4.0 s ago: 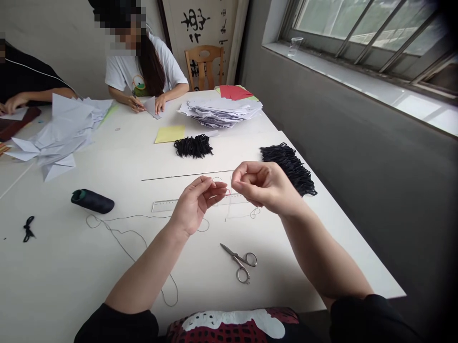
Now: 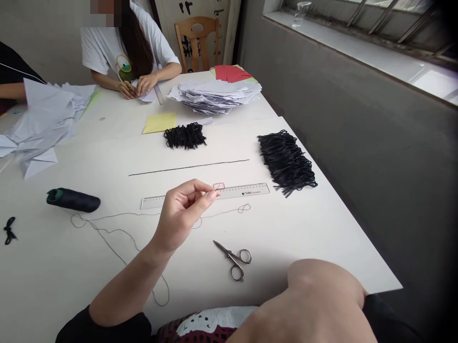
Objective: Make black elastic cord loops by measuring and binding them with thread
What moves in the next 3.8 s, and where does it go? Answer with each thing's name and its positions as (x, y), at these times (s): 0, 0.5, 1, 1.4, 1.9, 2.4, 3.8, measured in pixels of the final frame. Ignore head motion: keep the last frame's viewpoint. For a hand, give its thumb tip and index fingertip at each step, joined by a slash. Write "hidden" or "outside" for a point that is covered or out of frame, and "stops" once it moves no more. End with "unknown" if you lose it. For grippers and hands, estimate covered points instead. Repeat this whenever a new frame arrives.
long thin black thread: (202, 218) (203, 216) (199, 219) (205, 196) (207, 195) (205, 193) (208, 196)
left hand: (215, 191)/(215, 198) (215, 193)/(216, 201) (211, 194)/(211, 202) (207, 195)/(208, 201) (207, 196)/(208, 203) (205, 192)/(206, 203) (206, 194)/(206, 207)

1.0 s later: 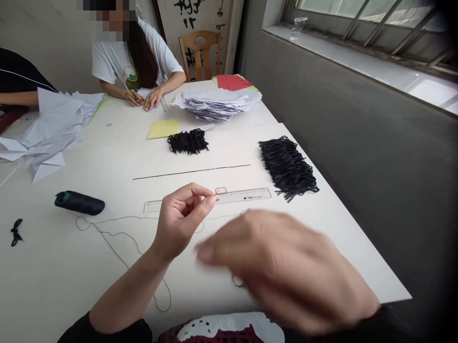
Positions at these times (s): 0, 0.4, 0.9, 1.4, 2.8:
long thin black thread: (203, 221) (209, 199) (210, 198) (208, 197) (212, 199)
right hand: (235, 249)/(208, 243) (220, 202)/(211, 200) (214, 199)/(213, 202) (205, 200)/(209, 199) (211, 199)/(213, 200)

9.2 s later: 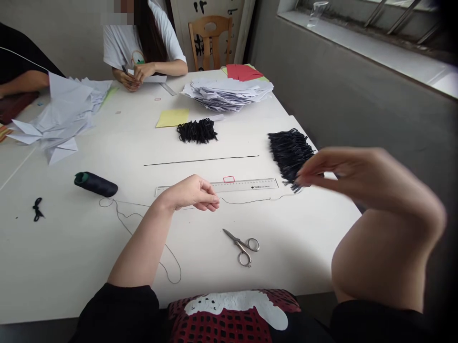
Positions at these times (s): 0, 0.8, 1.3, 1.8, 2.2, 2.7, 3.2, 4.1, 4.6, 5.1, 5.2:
small metal scissors: (241, 245) (236, 243) (228, 245) (210, 199) (212, 199) (225, 230) (223, 234) stops
long thin black thread: (223, 200) (211, 176) (207, 175) (207, 177) (208, 177) (130, 216) stops
cut length of black thread: hidden hidden hidden hidden hidden (211, 200) (214, 182) (212, 197) (259, 194) (296, 203) (312, 208)
left hand: (224, 202)/(218, 205) (207, 164)/(204, 169) (203, 161)/(201, 166) (208, 167)/(206, 174) (209, 167)/(207, 174) (215, 169)/(212, 175) (224, 177)/(222, 183) (211, 180)/(205, 185) (69, 136)/(59, 144) (158, 146)/(150, 136) (168, 152)/(159, 140)
right hand: (284, 192)/(285, 189) (245, 256)/(241, 248) (244, 245)/(233, 243) (207, 217)/(223, 213) (208, 215)/(225, 215) (240, 229)/(229, 228) (214, 185)/(217, 196) (230, 189)/(233, 194) unknown

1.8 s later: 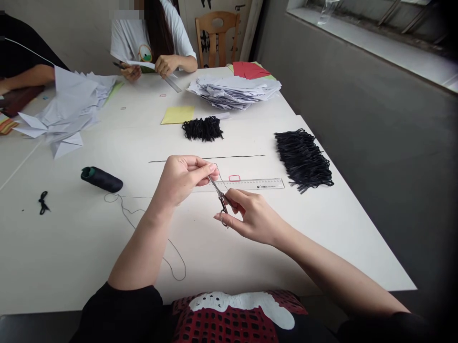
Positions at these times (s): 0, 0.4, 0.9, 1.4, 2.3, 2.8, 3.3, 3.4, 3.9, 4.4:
small metal scissors: (221, 197) (223, 197) (232, 229) (231, 232) stops
long thin black thread: (218, 174) (220, 174) (142, 212) (142, 212) (142, 212) (142, 212) (142, 212) (142, 212) (203, 203) (214, 184)
cut length of black thread: hidden hidden (240, 197) (245, 178) (238, 194) (267, 194) (311, 204) (332, 208) stops
left hand: (220, 164)/(217, 172) (221, 164)/(218, 171) (226, 166)/(222, 173) (235, 175)/(231, 181) (221, 178)/(214, 183) (80, 129)/(70, 137) (169, 142)/(161, 131) (178, 148)/(169, 136) (188, 155)/(187, 150) (189, 149)/(188, 154)
right hand: (216, 215)/(233, 212) (218, 213)/(235, 213) (247, 228)/(235, 227) (225, 183)/(226, 194) (240, 187)/(242, 193) unknown

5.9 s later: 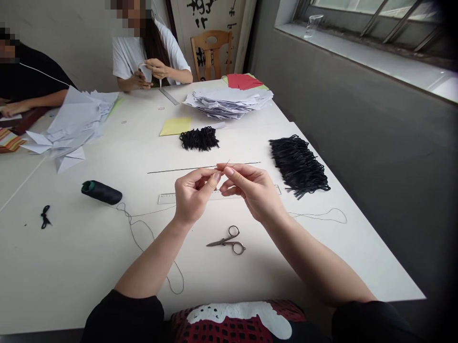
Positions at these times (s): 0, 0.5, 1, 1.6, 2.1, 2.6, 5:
long thin black thread: (218, 171) (221, 174) (217, 172) (220, 173) (222, 166) (224, 176) (223, 208)
left hand: (220, 174)/(223, 177) (221, 174)/(224, 180) (223, 174)/(223, 180) (225, 175)/(226, 182) (215, 170)/(217, 174) (224, 176)/(224, 185) (221, 209)/(215, 213)
right hand: (223, 169)/(217, 170) (226, 168)/(219, 172) (223, 170)/(215, 168) (225, 170)/(225, 174) (235, 160)/(233, 160) (224, 170)/(226, 174) (336, 126)/(346, 140)

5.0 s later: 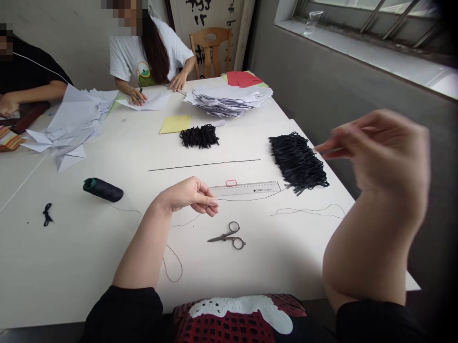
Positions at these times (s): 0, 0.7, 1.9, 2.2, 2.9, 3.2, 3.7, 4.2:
small metal scissors: (227, 237) (225, 237) (213, 222) (211, 220) (213, 219) (219, 230) (219, 241) (219, 241)
long thin black thread: (224, 200) (213, 198) (193, 208) (193, 208) (193, 208) (178, 221) stops
left hand: (222, 204)/(216, 208) (215, 193)/(210, 199) (216, 191)/(213, 195) (216, 192)/(214, 197) (218, 192)/(215, 197) (215, 189)/(211, 194) (218, 195)/(214, 199) (211, 170)/(205, 176)
right hand: (334, 121)/(344, 134) (249, 246)/(236, 243) (211, 240)/(224, 234) (207, 234)/(223, 233) (207, 228)/(226, 232) (230, 237)/(223, 232) (232, 211)/(229, 213) (214, 192)/(214, 192)

